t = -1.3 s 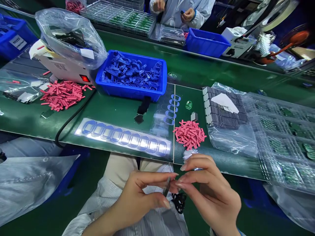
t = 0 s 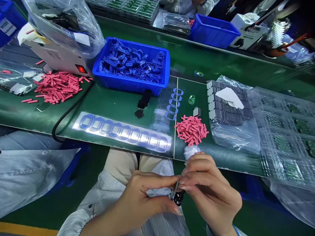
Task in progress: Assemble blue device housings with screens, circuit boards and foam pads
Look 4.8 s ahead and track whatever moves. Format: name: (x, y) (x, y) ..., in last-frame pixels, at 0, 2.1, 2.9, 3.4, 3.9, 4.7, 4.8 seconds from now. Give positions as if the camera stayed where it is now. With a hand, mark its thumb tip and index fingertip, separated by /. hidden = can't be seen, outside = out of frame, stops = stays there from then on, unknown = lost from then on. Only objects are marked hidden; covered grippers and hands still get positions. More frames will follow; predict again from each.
small dark LCD screen: (175, 191) hidden hidden (191, 166) (154, 171) (157, 159) (147, 159)
blue plastic device housing: hidden hidden (163, 67) (156, 153) (151, 172) (156, 159) (147, 159)

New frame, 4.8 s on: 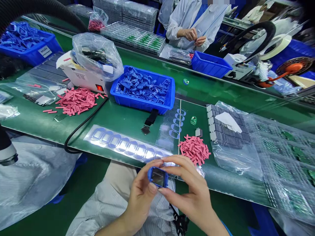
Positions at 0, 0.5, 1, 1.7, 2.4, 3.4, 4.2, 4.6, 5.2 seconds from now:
small dark LCD screen: (158, 178) (138, 169) (138, 164) (139, 163) (164, 175) (173, 203) (145, 199) (74, 209) outside
blue plastic device housing: (158, 178) (137, 169) (138, 164) (138, 163) (164, 175) (173, 204) (145, 200) (74, 210) outside
white backing plate: hidden hidden hidden (197, 130) (195, 140) (182, 184) (159, 187) (110, 200) (19, 179)
left hand: (153, 182)/(159, 166) (132, 167)/(139, 159) (133, 161)/(140, 156) (134, 160)/(141, 153) (158, 173)/(169, 166) (162, 194)/(179, 197) (137, 184)/(152, 190) unknown
right hand: (161, 189)/(163, 172) (160, 132)/(163, 129) (165, 156)/(167, 139) (198, 129)/(201, 130) (197, 140)/(196, 138) (183, 194)/(181, 193) (189, 195)/(184, 192) (114, 194)/(102, 189) (21, 176)/(14, 182)

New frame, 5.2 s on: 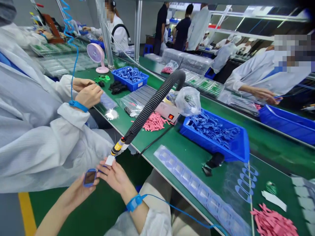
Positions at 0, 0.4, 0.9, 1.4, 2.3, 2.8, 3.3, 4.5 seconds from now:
small dark LCD screen: (90, 178) (112, 167) (92, 171) (159, 199) hidden hidden hidden hidden
blue plastic device housing: (90, 178) (112, 167) (92, 172) (159, 199) outside outside outside outside
white backing plate: (110, 160) (128, 162) (110, 169) (195, 206) outside outside outside outside
left hand: (90, 175)/(95, 172) (114, 166)/(115, 164) (98, 173)/(98, 168) (157, 191)/(163, 192) outside outside/(252, 233) outside/(242, 232) outside
right hand: (114, 159)/(106, 160) (130, 162)/(124, 159) (113, 169)/(106, 170) (203, 217)/(184, 194) outside outside (289, 215)/(282, 215) outside

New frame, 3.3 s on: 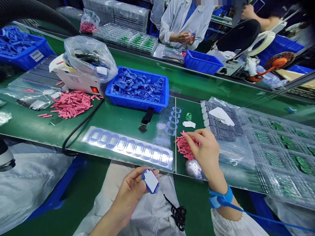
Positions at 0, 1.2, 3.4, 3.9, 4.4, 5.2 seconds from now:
small dark LCD screen: hidden hidden hidden hidden (169, 169) (126, 156)
blue plastic device housing: (150, 181) (162, 187) hidden hidden (169, 170) (126, 156)
white backing plate: (151, 180) (161, 184) hidden hidden hidden hidden
left hand: (146, 179)/(150, 169) (154, 178)/(163, 171) unknown
right hand: (185, 135)/(185, 136) (182, 187)/(175, 187) unknown

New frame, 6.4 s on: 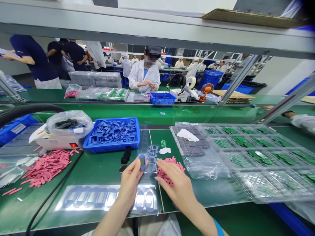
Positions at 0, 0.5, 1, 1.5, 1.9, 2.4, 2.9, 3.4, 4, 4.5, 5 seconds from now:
small dark LCD screen: (142, 161) (142, 164) outside outside outside outside outside outside (107, 221) (104, 223) hidden
blue plastic device housing: (142, 162) (142, 165) (138, 175) outside outside outside outside outside (107, 222) (104, 224) (107, 227)
blue-rimmed clear face cover: hidden hidden (166, 154) outside outside outside outside (86, 235) (141, 201) (140, 209) (112, 227)
left hand: (141, 159)/(143, 156) (142, 163)/(143, 159) (136, 176)/(137, 170) outside outside outside outside outside (100, 222)/(104, 211) (94, 222)/(108, 205) outside/(111, 217)
right hand: (157, 181)/(154, 168) (146, 172)/(145, 166) (165, 156)/(158, 148) outside outside outside outside (91, 226)/outside (146, 192)/(130, 203) (137, 219)/(134, 200) outside/(111, 209)

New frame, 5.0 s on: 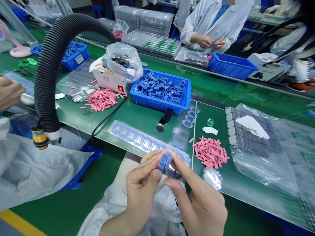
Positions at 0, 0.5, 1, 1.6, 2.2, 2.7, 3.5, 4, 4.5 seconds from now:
blue plastic device housing: (163, 163) (165, 165) (167, 167) (171, 164) (170, 176) (154, 168) (158, 169) (160, 170) (162, 164)
blue-rimmed clear face cover: (171, 167) (170, 170) hidden hidden hidden hidden (161, 164) hidden hidden
left hand: (160, 170)/(165, 158) (161, 172)/(165, 159) (158, 174)/(166, 163) (163, 169)/(170, 166) (175, 185)/(172, 176) (156, 168)/(161, 165) (156, 168)/(159, 166) (159, 174)/(160, 170) (159, 167)/(162, 165)
right hand: (170, 179)/(174, 152) (168, 180)/(177, 154) (164, 177)/(176, 153) (171, 173)/(175, 155) (176, 178)/(170, 174) (165, 170)/(159, 165) (166, 168)/(161, 162) (168, 171)/(164, 169) (169, 171)/(166, 165)

